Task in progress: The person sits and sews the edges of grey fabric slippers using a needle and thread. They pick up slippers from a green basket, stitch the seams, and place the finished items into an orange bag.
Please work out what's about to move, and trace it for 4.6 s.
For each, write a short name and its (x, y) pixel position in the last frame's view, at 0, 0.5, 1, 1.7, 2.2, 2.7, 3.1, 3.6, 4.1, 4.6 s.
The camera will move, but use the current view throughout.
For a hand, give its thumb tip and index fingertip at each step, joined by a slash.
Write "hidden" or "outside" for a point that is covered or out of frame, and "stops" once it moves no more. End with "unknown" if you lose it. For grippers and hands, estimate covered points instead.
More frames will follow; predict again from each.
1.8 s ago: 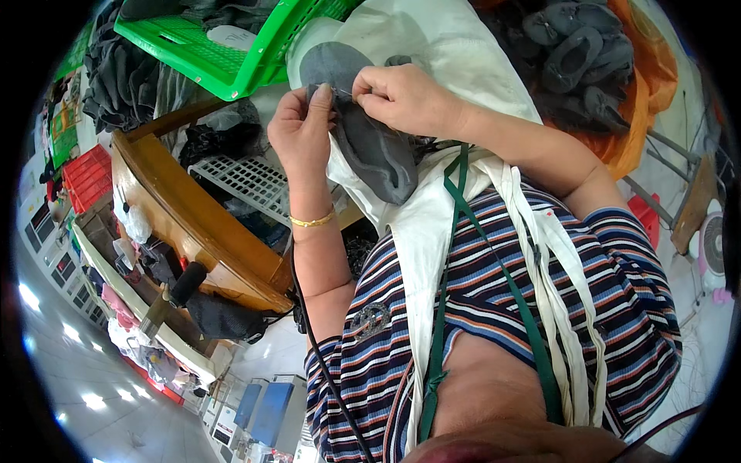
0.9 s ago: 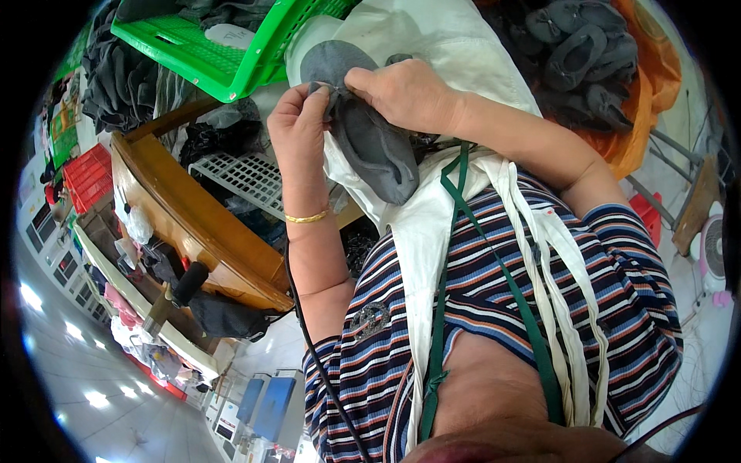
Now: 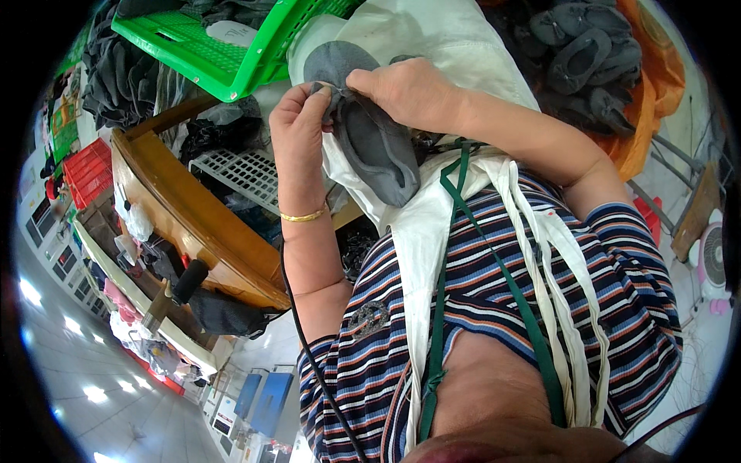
grey fabric slipper with bow: (366, 125) (366, 124) (366, 125) (369, 128) (374, 131) (376, 129) (370, 122) (373, 120) (372, 126) (388, 132)
sewing needle with thread: (336, 87) (335, 87) (335, 87) (338, 90) (332, 85) (331, 25) (349, 35) (366, 45) (328, 34) (358, 95)
left hand: (323, 89)/(330, 87) (326, 89)/(330, 87) (327, 89)/(331, 87) (329, 90)/(336, 89) (333, 90)/(337, 88) (337, 84)/(339, 84) (335, 84)/(334, 85) (351, 106)/(333, 79) (343, 99)/(325, 78) (370, 75)/(373, 61)
right hand: (368, 93)/(364, 85) (364, 93)/(361, 86) (360, 92)/(359, 85) (366, 94)/(358, 88) (343, 86)/(348, 79) (327, 43)/(331, 53) outside (380, 48)/(368, 41) (330, 36)/(337, 58) (378, 80)/(390, 109)

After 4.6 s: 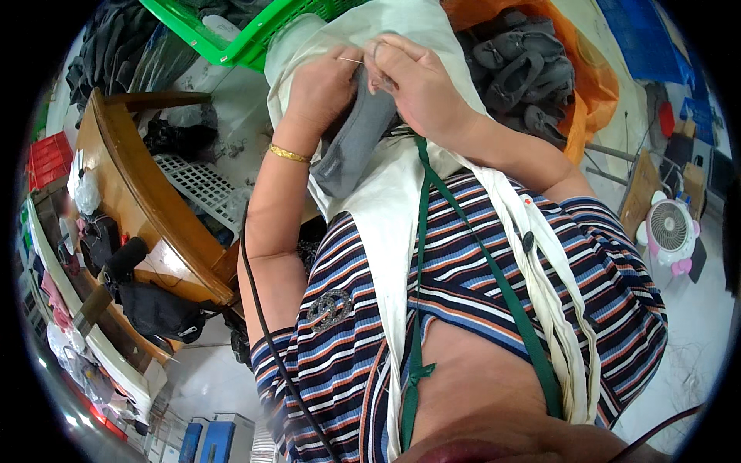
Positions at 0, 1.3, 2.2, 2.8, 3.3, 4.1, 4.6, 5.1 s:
grey fabric slipper with bow: (357, 131) (374, 135) (381, 127) (376, 122) (380, 123) (385, 122) (377, 131) (383, 127)
sewing needle with thread: (352, 60) (386, 85) (493, 50) (451, 62) (402, 80) (473, 115) (385, 84) (405, 52)
left hand: (350, 74)/(356, 60) (375, 100)/(370, 102) (375, 93)/(363, 107) (381, 88)/(355, 97) (373, 83)/(375, 88) (365, 81)/(365, 86) (377, 93)/(376, 96) (377, 90)/(377, 95)
right hand: (374, 49)/(378, 78) (401, 85)/(398, 80) (497, 51)/(494, 55) (609, 159)/(597, 124) (411, 84)/(411, 81) (477, 123)/(478, 119) (396, 86)/(398, 79) (411, 51)/(408, 53)

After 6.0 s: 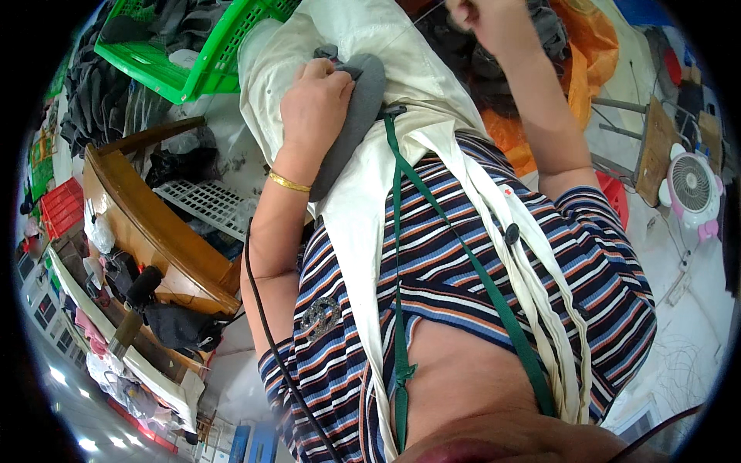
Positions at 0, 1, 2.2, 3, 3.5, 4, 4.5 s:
grey fabric slipper with bow: (354, 118) (338, 114) (344, 127) (353, 99) (337, 89) (343, 85) (423, 90)
small metal scissors: (394, 111) (375, 103) (343, 85) (387, 122) stops
left hand: (352, 82)/(347, 81) (325, 75)/(326, 78) (334, 82)/(338, 86) (354, 112)/(344, 108) (325, 98)/(327, 86) (315, 96)/(321, 83) (411, 99)/(417, 100)
right hand: outside (369, 117)/(387, 105) (357, 97)/(359, 84) (423, 34)/(411, 30) (356, 71)/(375, 56) (369, 68)/(377, 59) (450, 77)/(444, 83)

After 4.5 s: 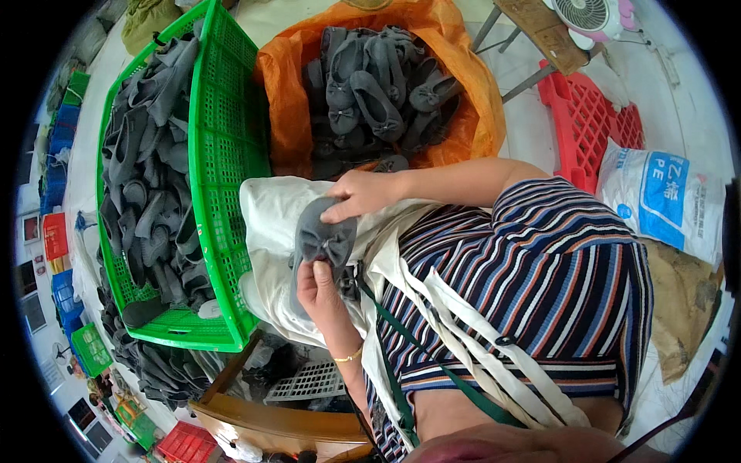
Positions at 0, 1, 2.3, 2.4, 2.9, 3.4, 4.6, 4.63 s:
grey fabric slipper with bow: (323, 245) (438, 72) hidden hidden hidden hidden hidden hidden
grey fabric bow: (347, 284) (305, 274) (260, 282) (273, 283) (280, 293) (275, 301) (294, 310) (294, 310)
left hand: (319, 262)/(325, 255) (301, 282)/(309, 283) (261, 288)/(255, 289) (280, 291)/(271, 293) (290, 297)/(286, 289) (281, 303)/(281, 292) (294, 315)/(282, 315) (294, 316)/(282, 315)
right hand: (328, 222)/(336, 218) (463, 84)/(459, 88) (273, 275)/(270, 263) (278, 285)/(278, 273) (285, 293)/(300, 285) (271, 300)/(279, 292) (294, 292)/(292, 294) (294, 292)/(292, 294)

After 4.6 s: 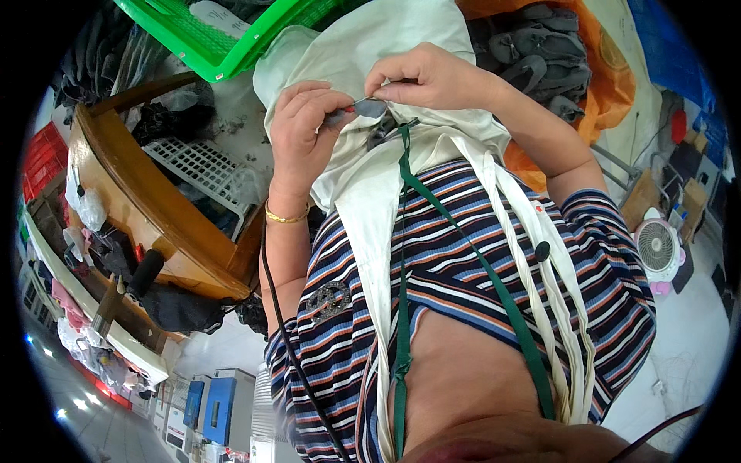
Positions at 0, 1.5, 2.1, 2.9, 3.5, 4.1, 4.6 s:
grey fabric bow: (355, 110) (376, 122) (379, 129) (348, 102) (369, 49) (373, 40) (381, 27)
sewing needle with thread: (364, 100) (377, 110) (378, 116) (344, 125) (420, 9) hidden hidden
left hand: (346, 115)/(345, 102) (372, 129)/(370, 115) (378, 134)/(375, 121) (362, 99)/(354, 87) (369, 52)/(363, 50) outside outside
right hand: (383, 97)/(375, 95) (385, 119)/(385, 119) (382, 120)/(361, 110) (367, 110)/(368, 115) (433, 23)/(427, 11) (391, 49)/(394, 34) (398, 39)/(406, 30)

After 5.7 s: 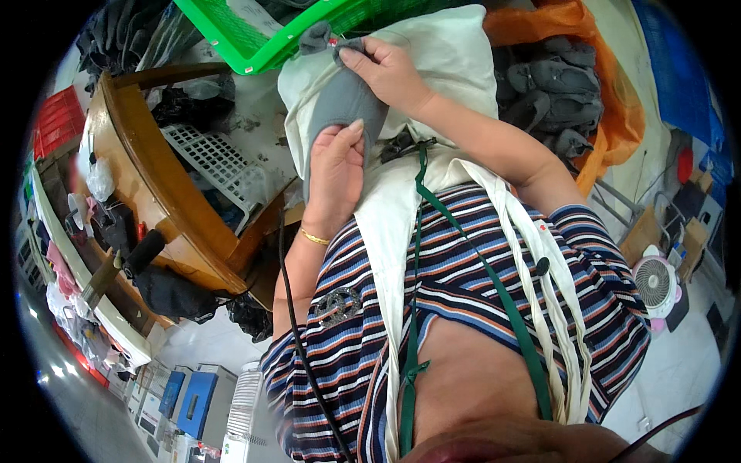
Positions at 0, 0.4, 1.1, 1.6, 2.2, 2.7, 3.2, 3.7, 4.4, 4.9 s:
grey fabric bow: (332, 43) (338, 124) (336, 136) (331, 138) (333, 136) (337, 136) (335, 136) (336, 136) (358, 128) (394, 100)
grey fabric slipper: (342, 120) (334, 116) (334, 119) (332, 120) (332, 119) (334, 119) (333, 119) (333, 120) (333, 133) (371, 71)
sewing needle with thread: hidden hidden (491, 78) (428, 94) (350, 115) (347, 115) (346, 115) (347, 114) (360, 110) hidden
left hand: (350, 124)/(349, 126) (342, 120)/(348, 116) (328, 117)/(332, 105) (330, 117)/(326, 106) (333, 117)/(330, 103) (336, 118)/(333, 103) (332, 118)/(332, 105) (334, 117)/(335, 105) (378, 120)/(379, 116) (404, 113)/(387, 105)
right hand: (346, 53)/(347, 60) (358, 122)/(363, 118) (494, 74)/(486, 83) (436, 88)/(427, 88) (363, 118)/(358, 117) (360, 117)/(357, 113) (360, 119)/(356, 115) (355, 117)/(357, 109) (365, 104)/(369, 99) (433, 65)/(428, 75)

